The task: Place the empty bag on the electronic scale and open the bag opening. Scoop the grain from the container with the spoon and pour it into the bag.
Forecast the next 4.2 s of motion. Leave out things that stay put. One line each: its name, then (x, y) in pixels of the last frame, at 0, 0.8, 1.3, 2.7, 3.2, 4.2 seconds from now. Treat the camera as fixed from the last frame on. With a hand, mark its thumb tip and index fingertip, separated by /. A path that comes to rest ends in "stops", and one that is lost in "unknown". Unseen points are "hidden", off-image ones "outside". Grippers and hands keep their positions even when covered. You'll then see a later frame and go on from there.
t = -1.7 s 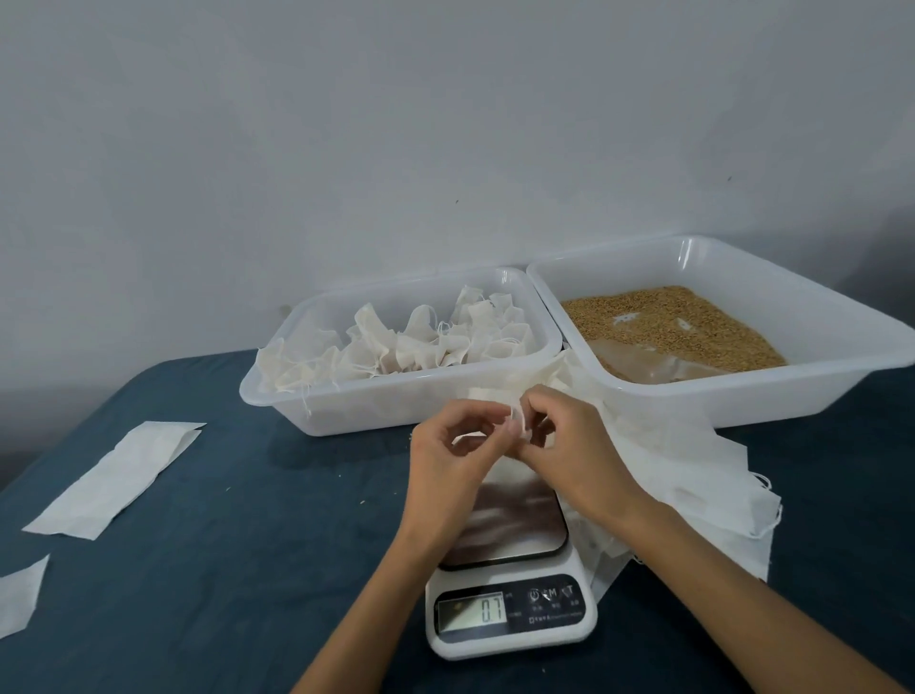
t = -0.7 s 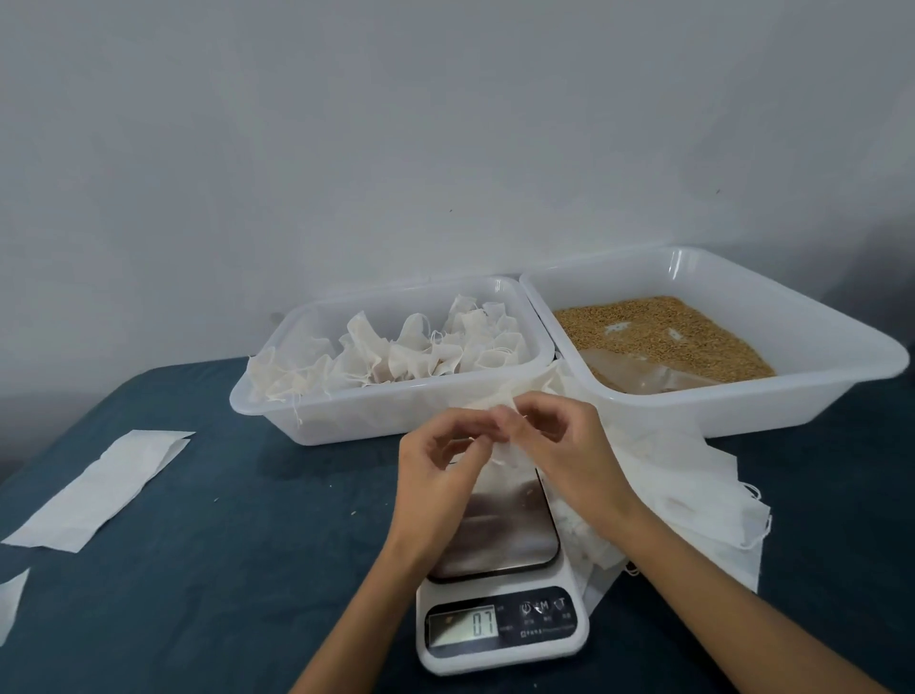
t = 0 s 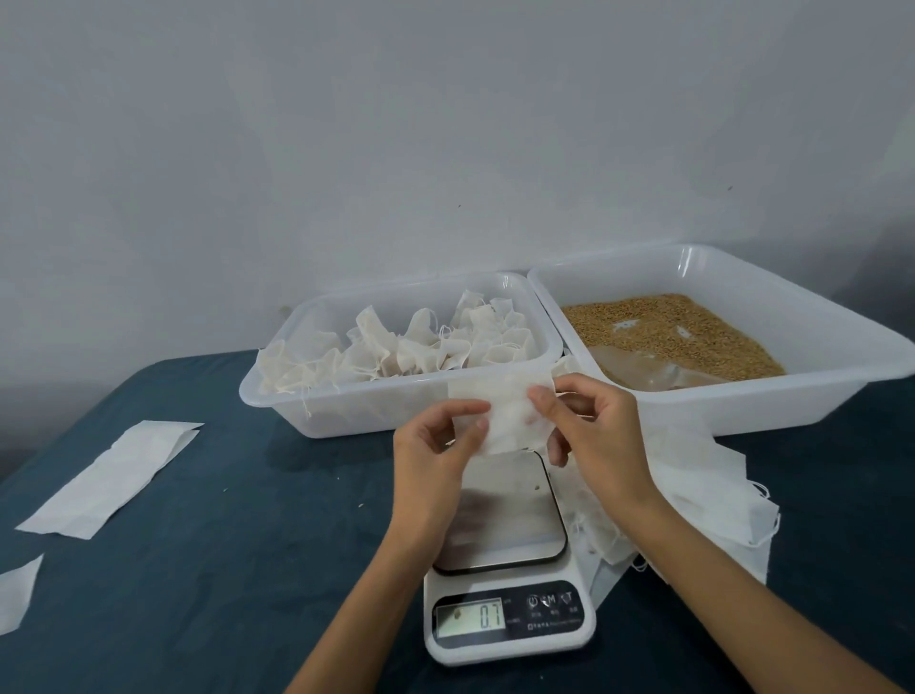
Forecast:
white drawstring filter bag: (502, 411) (492, 408) (487, 419) (499, 457) (498, 455) (487, 451)
left hand: (484, 421)/(490, 407) (456, 411)/(471, 397) (445, 412)/(459, 397) (526, 468)/(530, 427) (539, 452)/(524, 417) (532, 451)/(513, 415)
right hand: (535, 385)/(538, 400) (505, 411)/(549, 449) (513, 402)/(536, 441) (478, 355)/(502, 434) (700, 384)/(701, 369) (706, 326)/(696, 333)

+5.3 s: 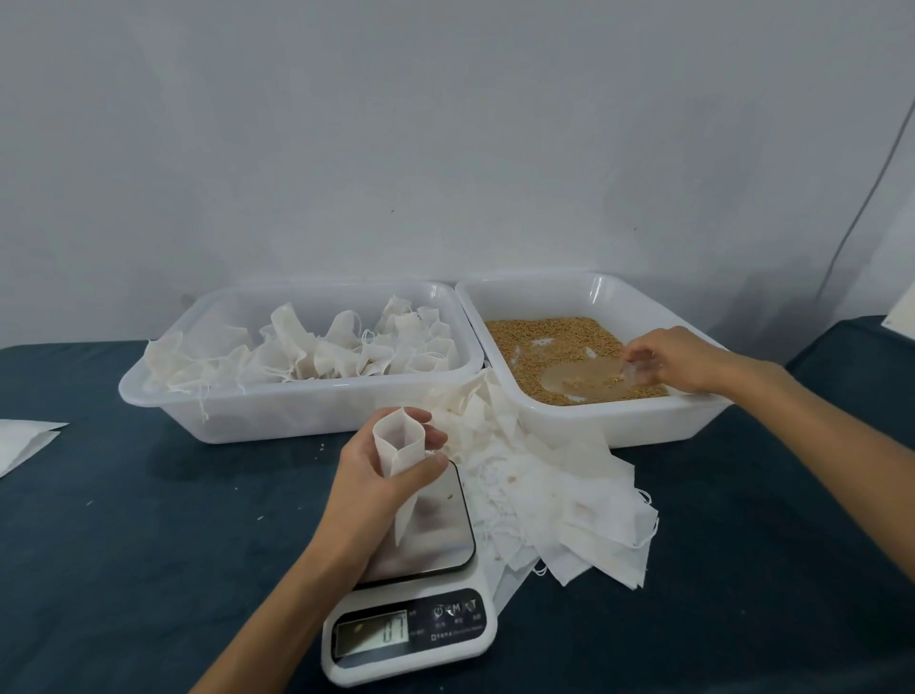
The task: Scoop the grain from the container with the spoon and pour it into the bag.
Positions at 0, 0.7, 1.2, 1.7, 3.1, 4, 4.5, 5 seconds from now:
clear plastic scoop: (589, 378) (568, 385) (531, 373) (479, 386) (465, 388) stops
right hand: (637, 383)/(625, 369) (622, 395)/(609, 385) (577, 376)/(557, 362) (535, 362)/(499, 345) (528, 351)/(490, 335) stops

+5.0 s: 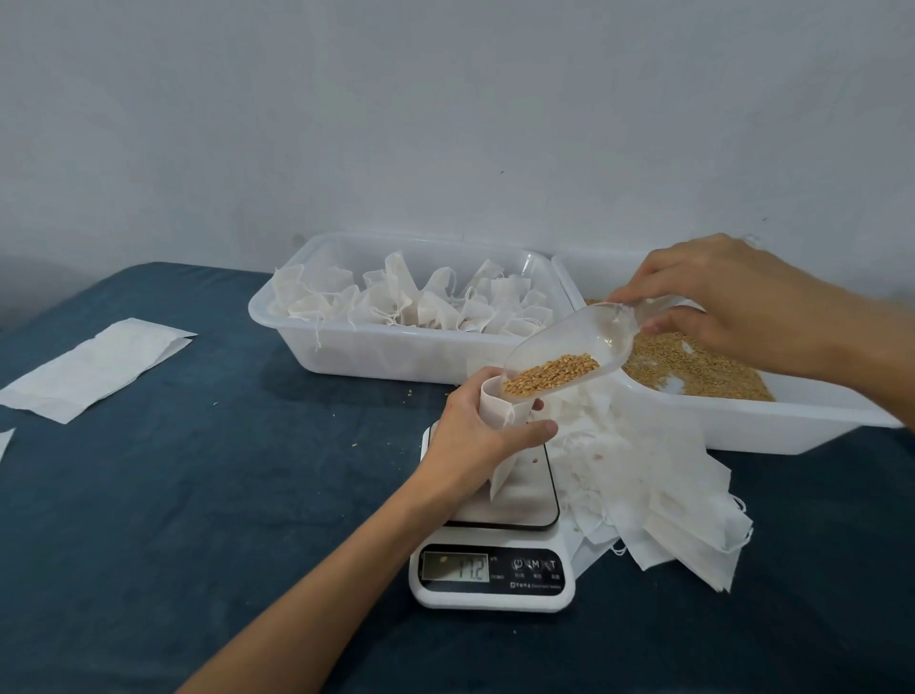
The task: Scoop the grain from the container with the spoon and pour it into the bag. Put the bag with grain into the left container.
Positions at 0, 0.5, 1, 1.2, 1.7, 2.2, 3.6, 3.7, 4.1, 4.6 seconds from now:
white drawstring filter bag: (502, 422) (502, 423) (503, 424) (503, 426) (502, 425) (501, 431) (485, 404) (464, 368) (451, 271) (437, 284)
clear plastic scoop: (570, 355) (569, 354) (568, 351) (569, 348) (563, 335) (626, 303) (659, 372) stops
left hand: (556, 425)/(531, 381) (550, 427)/(530, 383) (551, 425)/(529, 381) (552, 426)/(530, 386) (548, 423)/(527, 384) (546, 413)/(526, 378) (484, 357)/(508, 359) (464, 322)/(490, 324) (441, 236)/(464, 241) (420, 255)/(440, 265)
right hand: (645, 326)/(606, 305) (644, 325)/(605, 302) (648, 318)/(610, 293) (653, 314)/(609, 290) (657, 288)/(605, 270) (667, 331)/(667, 303) (547, 371)/(541, 378) (546, 378)/(539, 384) (549, 384)/(544, 392) (555, 380)/(549, 386)

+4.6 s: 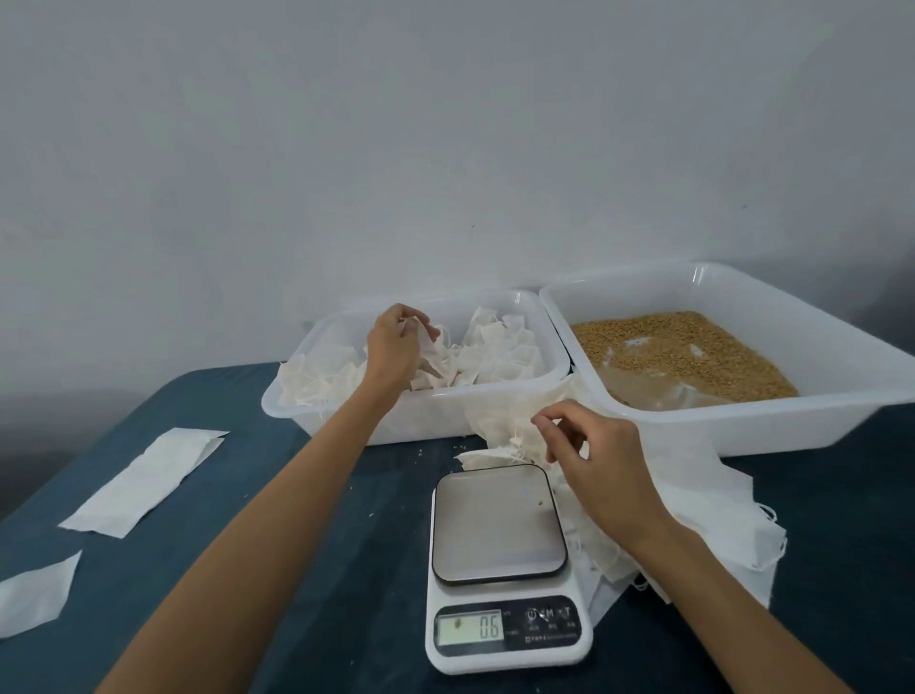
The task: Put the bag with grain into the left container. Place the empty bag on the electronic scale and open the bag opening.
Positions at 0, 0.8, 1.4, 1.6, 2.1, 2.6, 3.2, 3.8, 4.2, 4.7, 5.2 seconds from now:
white drawstring filter bag: (422, 348) (431, 371) (426, 366) stops
white drawstring filter bag: (490, 458) (490, 458) (493, 455) (493, 445) (486, 418) (529, 450) (523, 444) (509, 429) stops
left hand: (403, 324)/(422, 328) (427, 352)/(431, 352) (476, 437)/(469, 450) (467, 434)/(472, 440) (451, 400)/(456, 398) (529, 429)/(530, 443) (519, 435)/(516, 424) (491, 437)/(484, 434) (489, 438)/(508, 427) (482, 427)/(491, 418) (469, 425)/(478, 412)
right hand: (538, 421)/(534, 428) (539, 421)/(535, 431) (535, 425)/(533, 438) (536, 425)/(533, 436) (534, 426)/(531, 435) (524, 422)/(527, 425) (534, 432)/(519, 440) (545, 418)/(551, 414) (540, 418)/(541, 412) (533, 418)/(542, 445) (538, 415)/(567, 460)

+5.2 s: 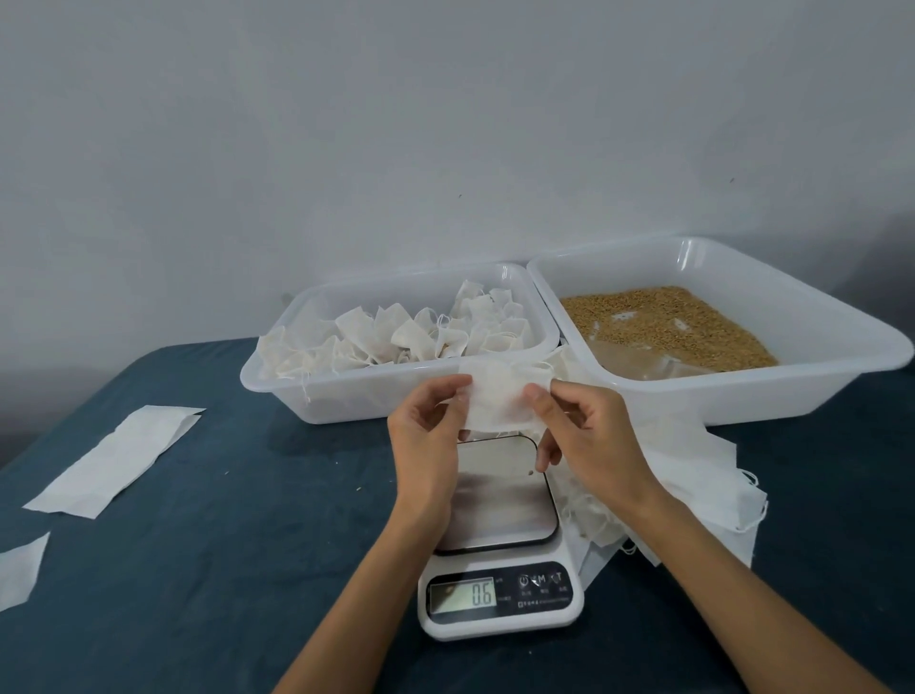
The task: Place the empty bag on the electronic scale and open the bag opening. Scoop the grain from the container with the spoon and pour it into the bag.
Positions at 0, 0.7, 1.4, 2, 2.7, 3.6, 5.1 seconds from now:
clear plastic scoop: (638, 361) (638, 361) (638, 361) (634, 351) (612, 302) (631, 316) (551, 361)
white drawstring filter bag: (503, 396) (515, 423) (502, 426) (489, 421) (483, 417) (475, 416) (492, 423)
left hand: (459, 396)/(469, 383) (532, 441)/(520, 382) (530, 439)/(526, 412) (525, 426)/(513, 401) (518, 423)/(504, 400) (514, 419)/(497, 393) (535, 425)/(513, 392)
right hand: (531, 384)/(559, 429) (501, 359)/(520, 414) (567, 270)/(578, 310) (696, 369)/(696, 371) (666, 303)/(658, 302) (668, 317)/(682, 318) (622, 338)/(589, 318)

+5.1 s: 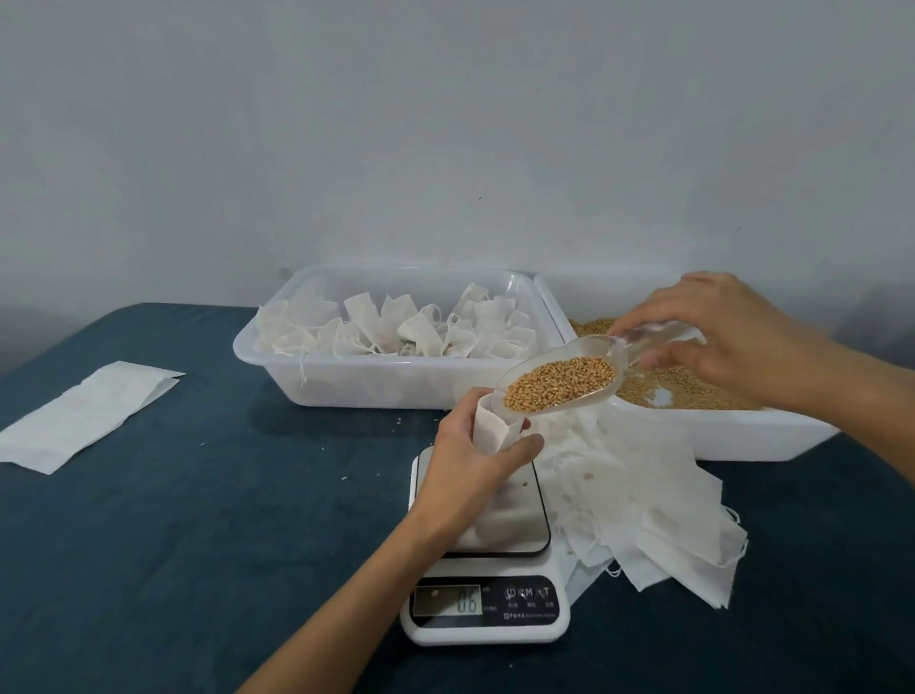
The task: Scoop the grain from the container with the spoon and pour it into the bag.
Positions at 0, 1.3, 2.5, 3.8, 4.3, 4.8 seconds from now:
clear plastic scoop: (568, 376) (555, 381) (549, 384) stops
white drawstring filter bag: (496, 429) (492, 431) (490, 441) (486, 456) stops
left hand: (540, 437)/(520, 401) (537, 439)/(515, 404) (538, 438)/(510, 387) stops
right hand: (637, 364)/(608, 339) (634, 359)/(598, 328) (623, 360)/(590, 335) stops

